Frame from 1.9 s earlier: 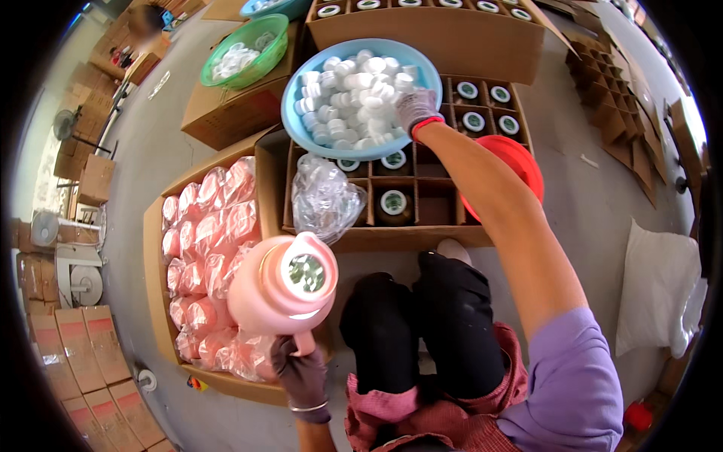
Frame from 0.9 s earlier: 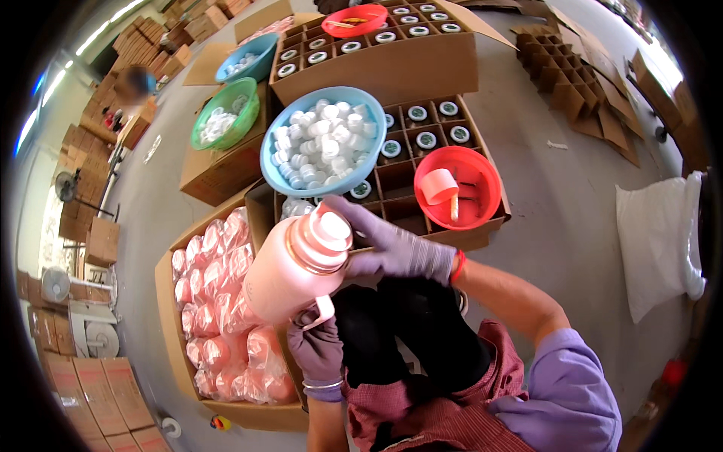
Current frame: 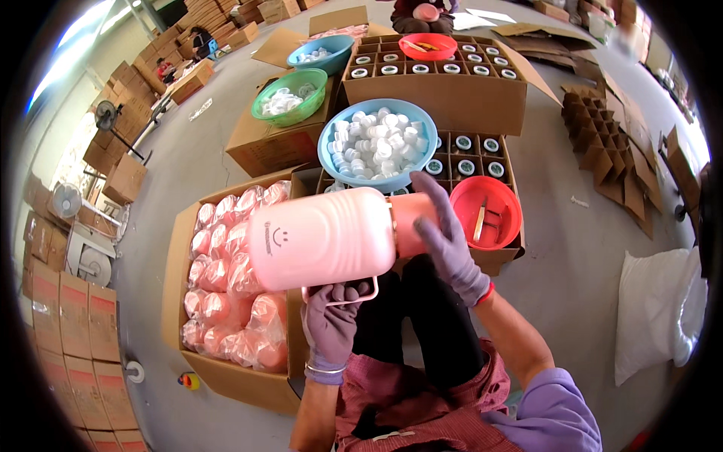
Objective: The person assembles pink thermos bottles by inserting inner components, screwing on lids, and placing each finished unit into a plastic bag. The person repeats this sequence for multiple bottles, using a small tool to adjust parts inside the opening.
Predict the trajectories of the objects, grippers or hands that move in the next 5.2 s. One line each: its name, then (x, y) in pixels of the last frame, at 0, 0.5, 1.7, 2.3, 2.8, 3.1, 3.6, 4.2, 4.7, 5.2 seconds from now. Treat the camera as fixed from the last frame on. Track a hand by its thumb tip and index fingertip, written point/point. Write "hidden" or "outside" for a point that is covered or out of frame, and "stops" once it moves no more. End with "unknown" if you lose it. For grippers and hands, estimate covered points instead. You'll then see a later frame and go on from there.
pink thermos with handle: (323, 240) (418, 376) (414, 379) (414, 379) (414, 379) (414, 379) (409, 384) (228, 314) (249, 307) (243, 305)
pink cup lid: (417, 225) (402, 327) (398, 332) (398, 332) (398, 332) (398, 332) (376, 342) (205, 318) (238, 300) (236, 302)
clear plastic bag: hidden hidden (236, 232) (348, 253) (383, 268) (404, 322) (390, 367) (215, 317) (244, 304) (239, 309)
left hand: (328, 292)/(331, 285) (371, 405)/(395, 399) (156, 191)/(172, 172) (304, 268)/(313, 255) (351, 311)/(359, 302) (358, 403)/(364, 379) (365, 398)/(361, 389) (246, 330)/(247, 329) (275, 335)/(275, 337) (233, 330)/(214, 338)
right hand: (414, 224)/(413, 181) (396, 326)/(390, 305) (323, 303)/(302, 244) (444, 213)/(447, 200) (449, 256)/(454, 237) (458, 396)/(457, 391) (465, 421)/(462, 416) (426, 286)/(424, 278) (437, 359)/(437, 359) (429, 332)/(429, 329)

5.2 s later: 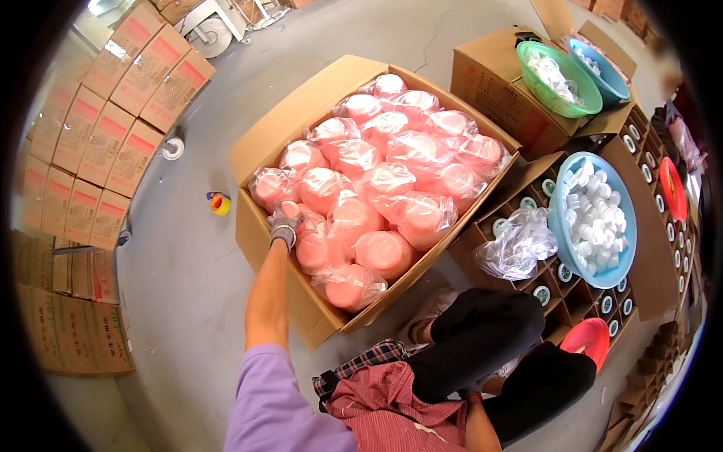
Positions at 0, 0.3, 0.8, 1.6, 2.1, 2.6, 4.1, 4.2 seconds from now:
pink thermos with handle: (307, 224) (285, 220) (279, 249) (273, 199) (381, 217) (461, 399) (450, 393) (453, 396)
pink cup lid: (289, 212) (255, 193) (460, 327) (585, 375) (610, 343) (582, 227) (589, 242) (589, 242)
left hand: (304, 213)/(277, 202) (261, 194)/(238, 175) (397, 294)/(412, 243) (260, 181)/(252, 173) (314, 154)/(356, 134) (489, 391)/(509, 330) (497, 387)/(493, 344) (499, 391)/(497, 348)
right hand: (453, 370)/(454, 366) (512, 338)/(514, 328) (436, 339)/(449, 319) (557, 378)/(562, 376) (592, 341)/(602, 335) (566, 241)/(569, 236) (566, 349)/(572, 350) (567, 348)/(573, 350)

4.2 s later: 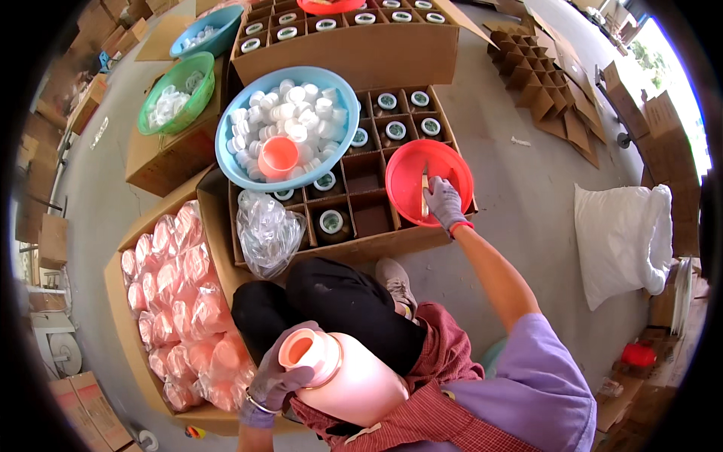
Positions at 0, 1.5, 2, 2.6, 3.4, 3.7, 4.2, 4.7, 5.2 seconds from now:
pink thermos with handle: (346, 379) (244, 294) (241, 291) (237, 311) (233, 301) (270, 324) (341, 292) (347, 374) (356, 361)
small knife with pale handle: (425, 193) (344, 314) (342, 318) (354, 376) hidden hidden (410, 183) stops
pink base cap with black plug: hidden hidden hidden hidden hidden (354, 308) (354, 224) (332, 333) (334, 335)
left hand: (312, 374)/(309, 327) (323, 316)/(304, 286) (321, 314)/(304, 299) (307, 343)/(258, 318) (202, 379)/(152, 339) (185, 369)/(172, 332) (283, 360)/(281, 330) (259, 383)/(262, 353) (272, 355)/(277, 321)
right hand: (421, 192)/(429, 184) (367, 313)/(366, 305) (351, 324)/(357, 326) (307, 357)/(303, 381) (422, 195)/(423, 190) (385, 187)/(384, 171) (385, 295)/(376, 253) (373, 311)/(365, 302) (372, 336)/(367, 313)

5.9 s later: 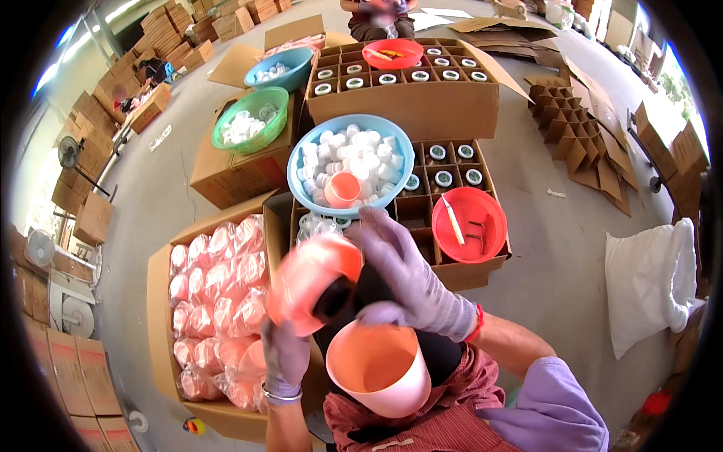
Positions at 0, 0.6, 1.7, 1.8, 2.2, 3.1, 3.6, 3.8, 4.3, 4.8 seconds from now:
pink thermos with handle: (381, 368) (381, 368) (381, 368) (381, 368) (381, 368) (369, 392) (320, 384) (317, 374) (369, 355) (384, 363)
pink base cap with black plug: (316, 285) (318, 270) (480, 224) stops
silver glass thermos liner: hidden hidden (379, 253) (383, 251) (334, 221) (310, 375) (342, 378) (340, 361) (353, 342) (373, 339)
left hand: (306, 323)/(315, 287) (308, 286)/(324, 261) (354, 316)/(362, 295) (343, 309)/(350, 290) (292, 252)/(312, 236) (320, 400)/(299, 357) (296, 383)/(305, 371) (298, 379)/(307, 367) (357, 353)/(355, 326) (372, 347)/(376, 331)
right hand: (360, 306)/(343, 259) (364, 290)/(346, 257) (388, 262)/(378, 250) (385, 265)/(374, 250) (373, 247)/(362, 190) (437, 414)/(427, 383) (356, 419)/(321, 351) (343, 399)/(323, 330) (415, 338)/(414, 328) (475, 231)/(475, 213)

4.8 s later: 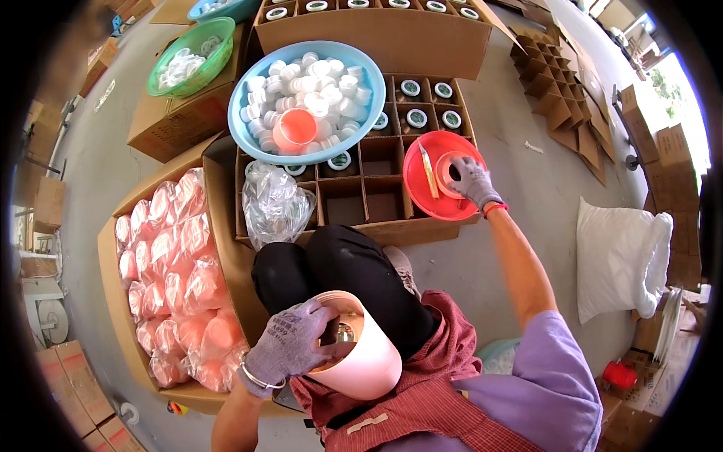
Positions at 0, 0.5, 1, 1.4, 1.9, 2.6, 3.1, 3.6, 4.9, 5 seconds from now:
pink thermos with handle: (355, 350) (353, 349) (353, 349) (360, 355) (372, 359) (391, 380) (371, 296) (360, 293) (276, 312) (273, 316)
pink base cap with black plug: (455, 174) (442, 154) (329, 275) (340, 330) (365, 339) (425, 391) (447, 291) (451, 286) (297, 287) (293, 293)
red two-pronged wrench: hidden hidden (460, 185) (460, 185) (460, 185) (460, 185) (460, 185) (460, 185) (467, 173) (450, 166)
left hand: (340, 335)/(342, 314) (312, 278)/(304, 246) (346, 329)/(330, 280) (342, 361)/(333, 319) (342, 360)/(333, 321) (371, 364)/(382, 348) (325, 315)/(330, 289) (313, 312)/(314, 280) (231, 305)/(234, 299) (230, 304)/(236, 297)
right hand: (450, 180)/(451, 160) (442, 177)/(438, 146) (348, 246)/(329, 219) (324, 296)/(308, 278) (349, 325)/(319, 301) (409, 396)/(378, 360) (419, 237)/(393, 211) (412, 236)/(372, 194) (459, 167)/(461, 170) (438, 168)/(438, 171)

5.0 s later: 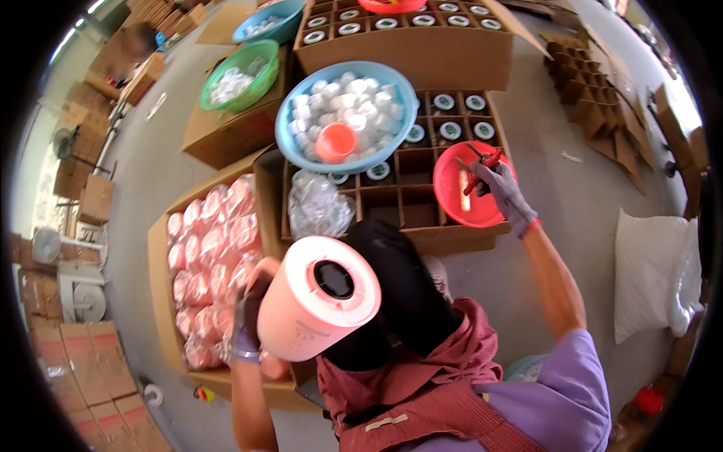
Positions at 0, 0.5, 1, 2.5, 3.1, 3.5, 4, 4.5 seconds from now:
pink thermos with handle: (312, 303) (304, 312) (316, 319) (274, 255) (254, 246) (251, 244) (269, 271) (271, 296)
pink cup lid: (336, 142) (336, 142) (336, 142) (336, 142) (336, 142) (336, 172) (368, 256) (368, 256)
pink base cap with black plug: (332, 280) (337, 288) (363, 297) hidden hidden hidden hidden hidden
red two-pronged wrench: (481, 171) (367, 288) (368, 329) hidden (494, 187) stops
white thermos stopper: hidden hidden hidden (351, 124) (310, 201) (298, 204) hidden hidden
left hand: (273, 285)/(280, 280) (297, 262)/(314, 249) (307, 292)/(311, 274) (283, 303)/(283, 288) (266, 291)/(268, 274) (258, 292)/(263, 272) (279, 312)/(283, 300) (293, 335)/(285, 320)
right hand: (472, 174)/(473, 177) (381, 295)/(367, 293) (379, 315)/(375, 306) (359, 133)/(353, 114) (327, 162)/(324, 147) (353, 164)/(347, 158) (382, 251)/(382, 210) (350, 229)/(345, 228)

